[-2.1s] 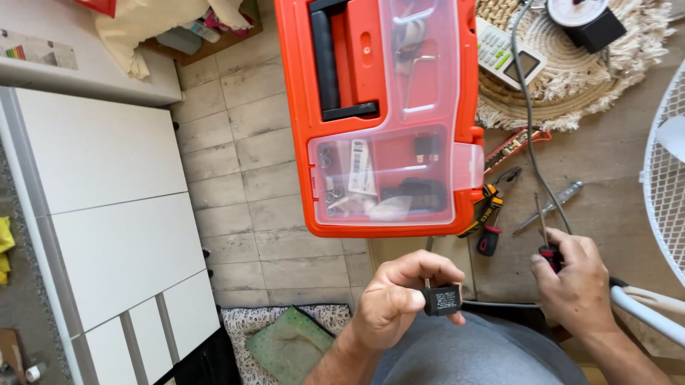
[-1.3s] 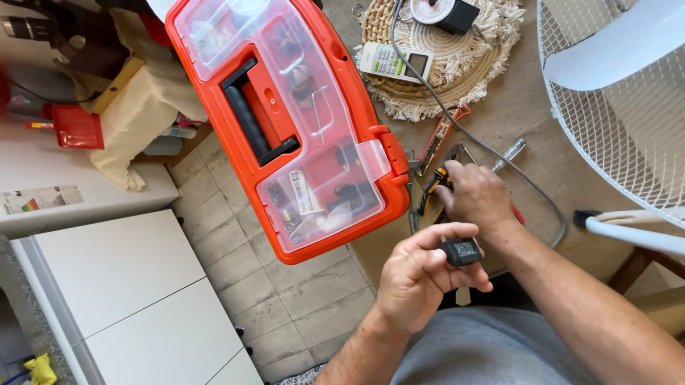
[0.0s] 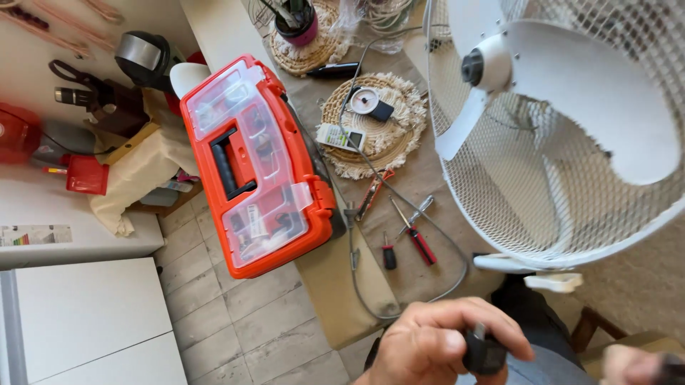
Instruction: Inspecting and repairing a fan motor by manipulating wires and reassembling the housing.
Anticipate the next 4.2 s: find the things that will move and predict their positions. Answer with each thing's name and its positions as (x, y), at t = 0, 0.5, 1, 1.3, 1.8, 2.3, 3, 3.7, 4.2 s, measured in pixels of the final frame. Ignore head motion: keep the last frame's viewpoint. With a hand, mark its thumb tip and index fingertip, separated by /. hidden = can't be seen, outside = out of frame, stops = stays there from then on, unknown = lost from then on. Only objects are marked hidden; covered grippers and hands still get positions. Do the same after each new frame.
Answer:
small black capacitor: (484, 353) outside outside outside outside (674, 44) hidden hidden hidden
left hand: (464, 343)/(516, 342) outside outside (675, 96)/outside (659, 62)/(642, 62) (653, 28)/(609, 35) (626, 42)/(610, 31) (621, 61)/(610, 37) (613, 64)/(612, 40)

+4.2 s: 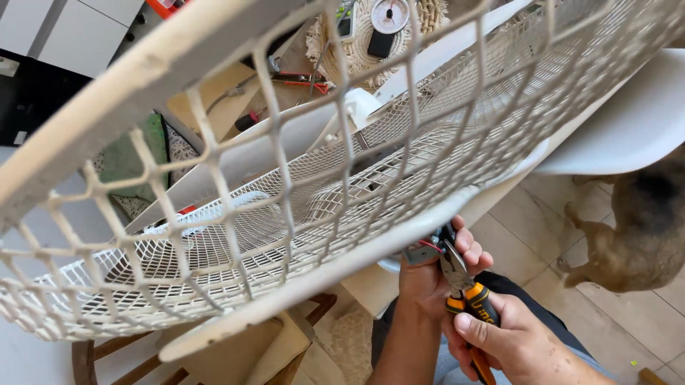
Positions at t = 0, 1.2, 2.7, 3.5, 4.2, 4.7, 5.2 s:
orange and black pliers: (468, 299) (481, 326) (492, 317) (500, 309) (493, 313) (487, 314) (486, 315)
left hand: (433, 232)/(460, 224) (442, 238)/(458, 234) (445, 269)/(440, 253) (435, 268)/(429, 252) (434, 268)/(426, 252) (433, 270)/(424, 254) (425, 268)/(423, 258)
right hand: (454, 316)/(462, 344) (464, 353)/(460, 364) (506, 327)/(464, 331) (515, 312)/(481, 323) (510, 317)/(474, 328) (504, 318)/(472, 332) (499, 318)/(467, 330)

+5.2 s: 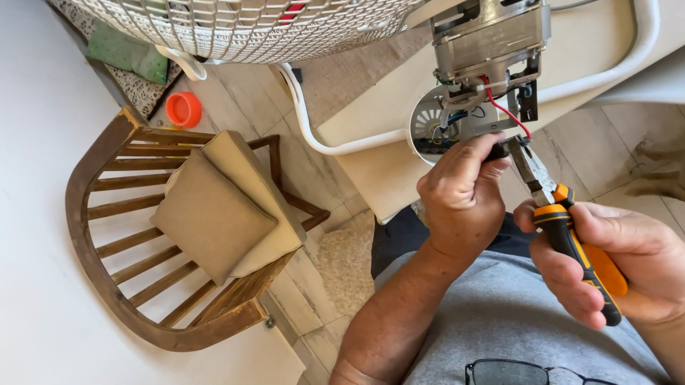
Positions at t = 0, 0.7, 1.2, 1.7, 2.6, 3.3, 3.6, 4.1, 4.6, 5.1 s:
small black capacitor: (498, 150) (491, 149) (497, 135) (496, 133) (511, 129) (518, 116) stops
orange and black pliers: (555, 212) (539, 217) (590, 175) (609, 124) (649, 71) (667, 43) (664, 51) (667, 47) (666, 46) (673, 43)
left hand: (490, 154)/(500, 135) (489, 157)/(497, 134) (537, 146)/(511, 118) (541, 135)/(526, 101) (557, 116)/(542, 89) (568, 104)/(540, 67) (569, 104)/(543, 68) (568, 103)/(542, 68) (568, 101)/(545, 72) (566, 105)/(551, 78)
right hand: (577, 214)/(522, 228) (563, 255)/(499, 229) (600, 210)/(558, 173) (633, 147)/(591, 130) (680, 77)/(619, 105) outside/(647, 70) (683, 62)/(647, 73) outside/(650, 74) outside/(649, 76) outside/(664, 76)

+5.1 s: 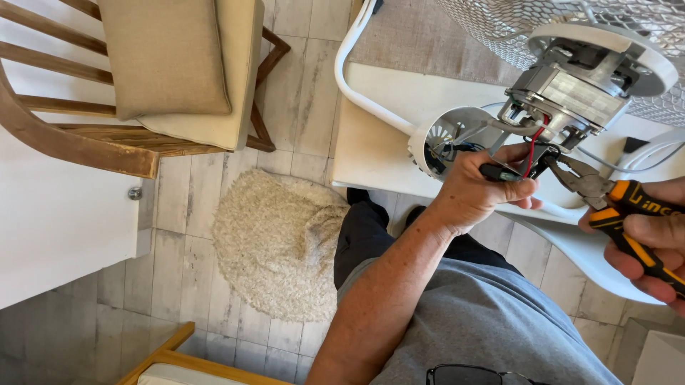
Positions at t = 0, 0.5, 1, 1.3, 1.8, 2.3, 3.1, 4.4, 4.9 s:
small black capacitor: (496, 172) (490, 175) (491, 190) (501, 200) (498, 187) (501, 184) (505, 183) (478, 185) (497, 188)
orange and black pliers: (612, 204) (601, 208) (605, 244) (598, 252) (591, 253) (591, 255) (591, 253) (555, 272) (575, 211)
left hand: (535, 187)/(539, 164) (529, 186)/(530, 171) (510, 206)/(507, 187) (509, 215)/(507, 197) (503, 199)/(488, 179) (504, 195)/(489, 176) (511, 193)/(493, 174) (480, 191)/(471, 172) (492, 201)/(485, 182)
right hand: (619, 222)/(588, 221) (611, 226)/(577, 223) (621, 257)/(561, 253) (616, 266)/(557, 262) (609, 265)/(555, 266) (612, 269)/(555, 267) (614, 266)/(560, 265) (580, 303)/(520, 266) (565, 221)/(563, 230)

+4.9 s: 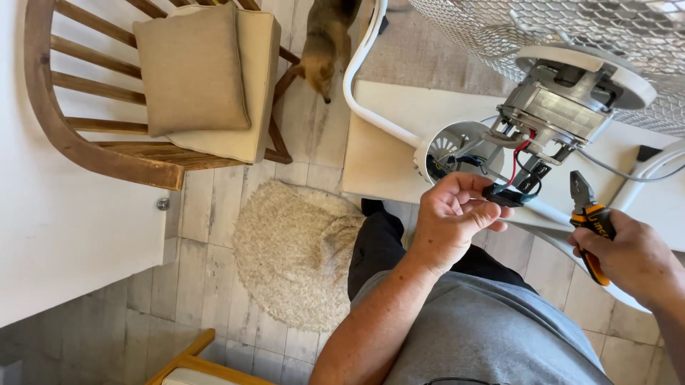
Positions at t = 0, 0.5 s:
orange and black pliers: (590, 219) (572, 202)
left hand: (498, 209)/(491, 190) (480, 206)/(471, 188)
right hand: (580, 230)/(578, 238) (563, 211)/(578, 202)

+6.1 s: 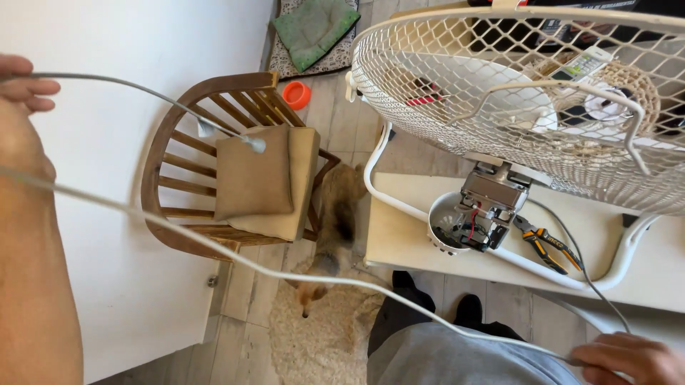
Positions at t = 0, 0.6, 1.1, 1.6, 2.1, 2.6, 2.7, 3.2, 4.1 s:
grey power cord with plug: (278, 274) (322, 272) (329, 256) (315, 291) (476, 348) (540, 290) (534, 288) (499, 280) (486, 276)
round white motor housing cover: (455, 221) (455, 221) (455, 221) (455, 221) (455, 221) (462, 250) (461, 251) (464, 266) (460, 262)
left hand: (12, 83)/(28, 69) (248, 378)/(252, 378) unknown
right hand: (583, 369)/(570, 361) (390, 311)/(365, 315) (314, 265)/(311, 276) (341, 312)/(330, 319) (481, 366)/(491, 372) (506, 292)/(500, 286) (495, 291)/(502, 279) (481, 300)/(470, 296) (472, 304)/(457, 273)

